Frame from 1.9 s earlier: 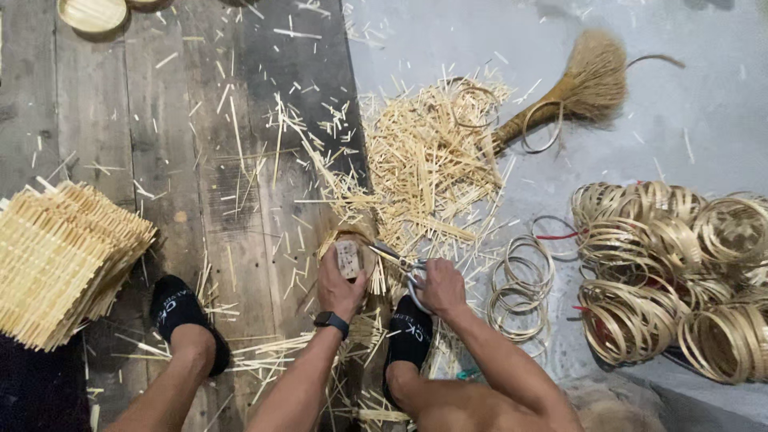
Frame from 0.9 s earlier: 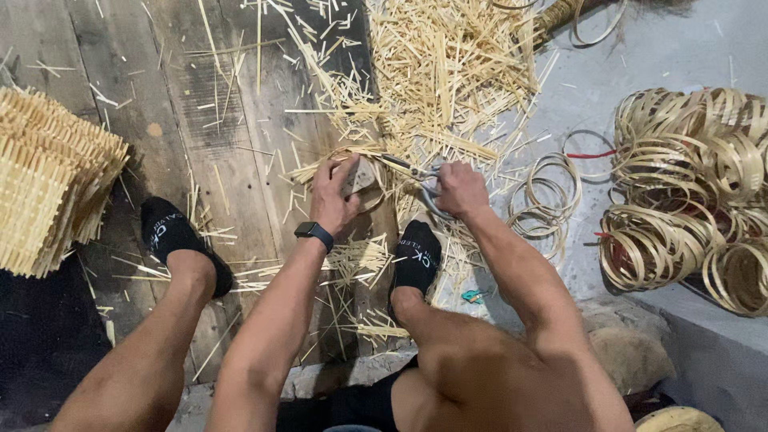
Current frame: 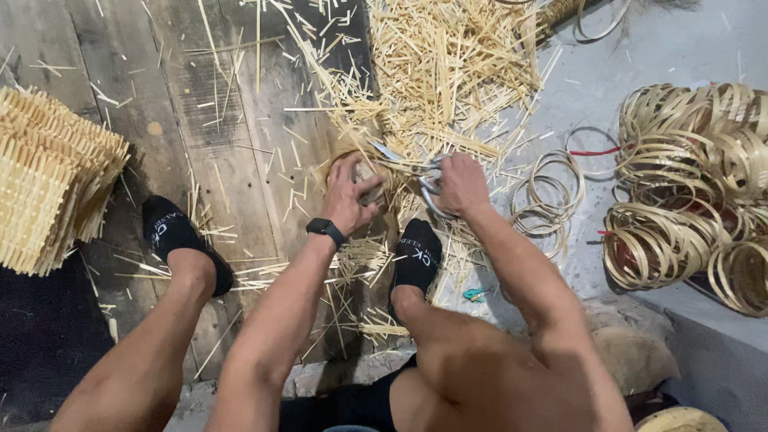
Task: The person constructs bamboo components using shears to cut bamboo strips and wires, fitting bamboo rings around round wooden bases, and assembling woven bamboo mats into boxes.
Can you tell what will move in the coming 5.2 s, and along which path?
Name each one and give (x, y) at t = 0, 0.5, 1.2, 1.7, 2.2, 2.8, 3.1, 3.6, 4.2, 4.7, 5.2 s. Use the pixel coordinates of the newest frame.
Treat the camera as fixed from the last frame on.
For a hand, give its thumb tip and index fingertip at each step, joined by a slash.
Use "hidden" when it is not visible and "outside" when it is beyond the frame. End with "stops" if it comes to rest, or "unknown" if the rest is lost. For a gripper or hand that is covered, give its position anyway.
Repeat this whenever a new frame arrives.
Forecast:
metal shears: (418, 170) (413, 170) (417, 174) (407, 172) (453, 150) (408, 169) (417, 175) (456, 149) (475, 147) stops
round wooden mold with block handle: (362, 178) (367, 183) (363, 187) (361, 185) (353, 190) (356, 186) (355, 185) (353, 183) (361, 216) stops
small round woven bamboo tray: (353, 164) (359, 166) (355, 168) (356, 170) (357, 171) (360, 170) (361, 168) (352, 168) (369, 184) (362, 205) (359, 198)
left hand: (373, 206)/(384, 179) (381, 207)/(365, 164) (357, 208)/(371, 171) (369, 215)/(380, 187) (329, 165)/(320, 163) (372, 200)/(349, 163) (372, 200)/(347, 163) (365, 184)/(332, 153) (362, 158)/(360, 157) (334, 174)/(334, 174) (337, 204)/(341, 202)
right hand: (428, 186)/(448, 174) (425, 188)/(444, 168) (433, 186)/(448, 169) (418, 185)/(438, 164) (453, 182)/(482, 167) (424, 186)/(445, 177) (427, 189)/(449, 179) (463, 178)/(478, 161) (391, 178)/(394, 176) (392, 194)/(394, 193) (389, 191)/(395, 194)

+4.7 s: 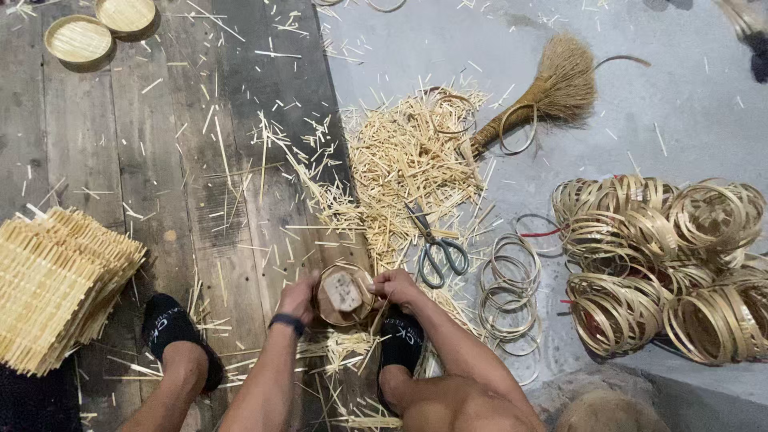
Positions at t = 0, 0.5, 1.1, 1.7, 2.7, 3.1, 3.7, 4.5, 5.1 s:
round wooden mold with block handle: (342, 292) (342, 292) (342, 292) (352, 291) (366, 294) (331, 288) (310, 271) hidden hidden
small round woven bamboo tray: (343, 295) (340, 288) (328, 279) (342, 283) (230, 164) (143, 46) hidden hidden hidden
woven bamboo mat: hidden hidden hidden hidden hidden hidden (9, 281) (303, 289) (301, 293)
left hand: (318, 274)/(318, 276) (321, 301)/(324, 300) (316, 299)/(316, 294) (327, 276)/(327, 280) (260, 247)/(264, 243) (312, 282)/(310, 280) (69, 319)/(42, 314) (325, 328)/(328, 312) (285, 309)/(277, 309)
right hand: (369, 286)/(371, 286) (366, 285)/(371, 288) (382, 267)/(383, 272) (342, 300)/(352, 286) (365, 290)/(364, 290) (359, 277)/(349, 289) (348, 293)/(346, 296) (344, 280)/(343, 282) (336, 293)/(342, 287)

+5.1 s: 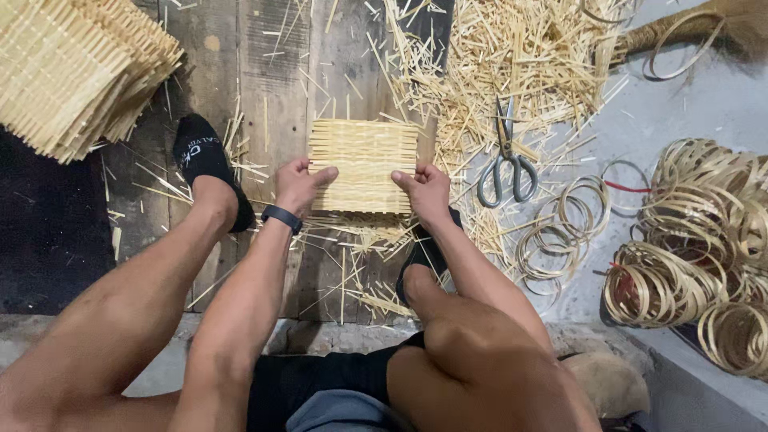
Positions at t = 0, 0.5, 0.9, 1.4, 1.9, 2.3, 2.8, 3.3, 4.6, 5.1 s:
bamboo ring: hidden hidden hidden (605, 177) (432, 243) (418, 252) (414, 186) (400, 206) (368, 167) (368, 172)
left hand: (335, 173)/(324, 169) (366, 205)/(356, 204) (369, 206)/(369, 206) (436, 237)/(434, 226) (424, 176)/(422, 191) (396, 154)/(400, 206) (387, 138)/(394, 156) (395, 151)/(380, 166) (335, 162)/(330, 154) (340, 169)/(329, 161)
right hand: (395, 176)/(402, 171) (399, 174)/(405, 167) (511, 169)/(516, 165) (573, 175)/(576, 174) (441, 195)/(428, 195) (393, 216)/(400, 205) (466, 159)/(443, 172) (433, 155)/(443, 184) (403, 167)/(407, 160) (401, 171)/(408, 165)

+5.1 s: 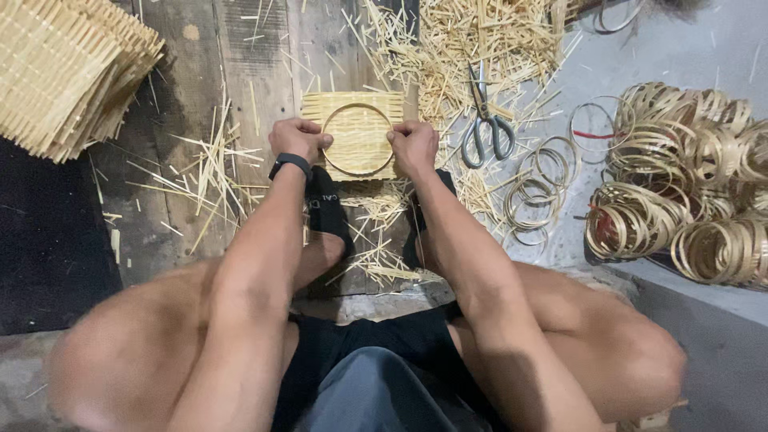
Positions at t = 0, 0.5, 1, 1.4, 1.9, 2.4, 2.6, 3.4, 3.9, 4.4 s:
metal shears: (485, 118) (485, 118) (485, 118) (485, 118) (485, 118) (485, 118) (485, 118) (468, 131) (428, 133) (422, 127)
round wooden mold with block handle: hidden hidden hidden hidden hidden hidden hidden (371, 115) (380, 127) (387, 129)
woven bamboo mat: (354, 134) (356, 136) (351, 136) (366, 130) (368, 132) (349, 138) (350, 131) (374, 99) (376, 104) (383, 103)
bamboo ring: (358, 139) (360, 142) (353, 146) (365, 138) (364, 137) (347, 141) (348, 132) (370, 110) hidden hidden
left hand: (328, 139)/(316, 132) (330, 143)/(318, 138) (324, 142)/(310, 135) (365, 103)/(365, 101) (360, 93)/(361, 96) (345, 98)/(334, 111) (357, 108)/(350, 99) (380, 132)/(377, 90) (397, 144)/(370, 102) (395, 146)/(383, 101)
right hand: (390, 134)/(396, 128) (394, 137)/(399, 133) (388, 133)/(392, 135) (355, 174)/(354, 191) (385, 116)/(388, 123) (430, 75)/(430, 90) (591, 38)/(596, 47) (463, 168)/(474, 155) (430, 153)/(451, 136) (431, 144)/(451, 131)

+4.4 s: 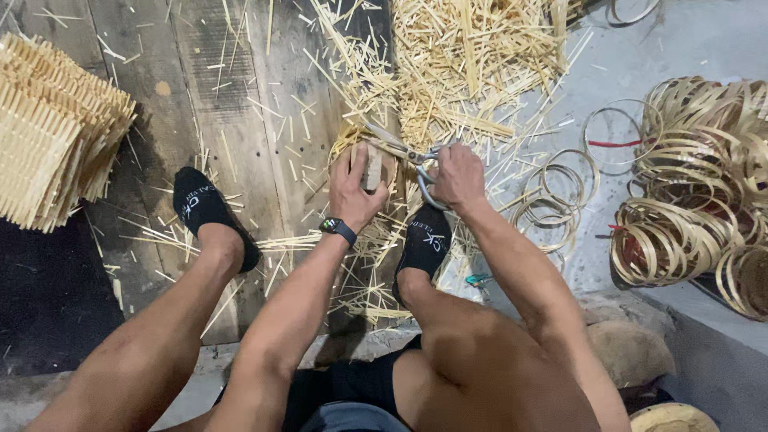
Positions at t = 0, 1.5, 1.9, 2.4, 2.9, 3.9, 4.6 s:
metal shears: (412, 158) (416, 161) (419, 158) (414, 162) (417, 167) (465, 142) (463, 149)
round wooden mold with block handle: (370, 167) (368, 164) (374, 169) (381, 172) (377, 174) (383, 189) (383, 189)
woven bamboo mat: (359, 145) (363, 150) (365, 152) (373, 156) (372, 162) (371, 162) (378, 180)
bamboo ring: hidden hidden (367, 167) (371, 172) (370, 174) (370, 176) (377, 193)
left hand: (380, 184)/(361, 141) (380, 194)/(384, 169) (383, 186)/(355, 146) (369, 192)/(366, 152) (381, 194)/(382, 158) (348, 154)/(342, 148) (362, 168)/(362, 161)
right hand: (425, 173)/(446, 158) (427, 175)/(449, 163) (432, 178)/(452, 161) (429, 180)/(447, 159) (432, 178)/(446, 161) (467, 177)/(494, 157) (396, 177)/(400, 177)

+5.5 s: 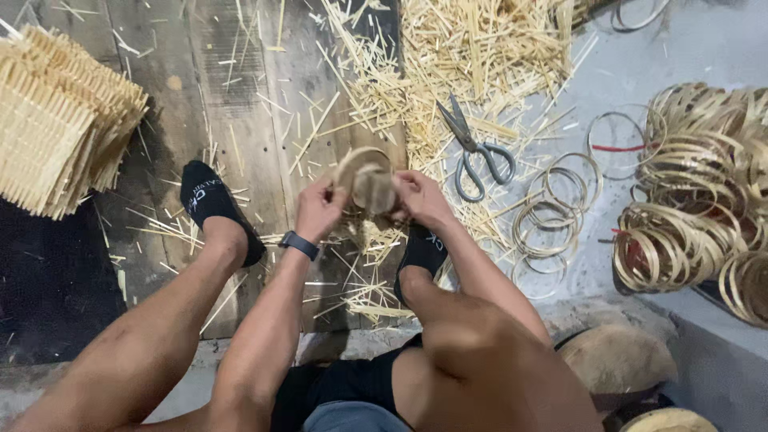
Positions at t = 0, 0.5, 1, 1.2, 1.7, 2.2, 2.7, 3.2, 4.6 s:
round wooden mold with block handle: (374, 192) (379, 182) (401, 192) (407, 199) (378, 194) (353, 169) (355, 164) (355, 164) hidden
woven bamboo mat: (359, 173) (376, 161) (353, 196) (353, 200) hidden hidden hidden hidden hidden
bamboo ring: (361, 179) (375, 168) (353, 196) (353, 200) hidden hidden hidden hidden hidden
small bunch of woven bamboo mats: hidden hidden hidden hidden hidden outside outside (236, 92) (238, 97)
left hand: (339, 193)/(340, 176) (362, 150)/(365, 154) (329, 196)/(323, 201) (326, 195)/(318, 194) (363, 165)/(364, 169) (124, 110)/(55, 81) (51, 108)/(39, 99) (221, 116)/(201, 106) (330, 182)/(325, 175)
right hand: (396, 183)/(397, 182) (372, 189)/(379, 185) (409, 191)/(411, 193) (413, 198)/(414, 203) (404, 195)/(391, 190) (386, 172)/(383, 176) (389, 173)/(383, 187) (389, 181)/(385, 192) (397, 168)/(399, 158)

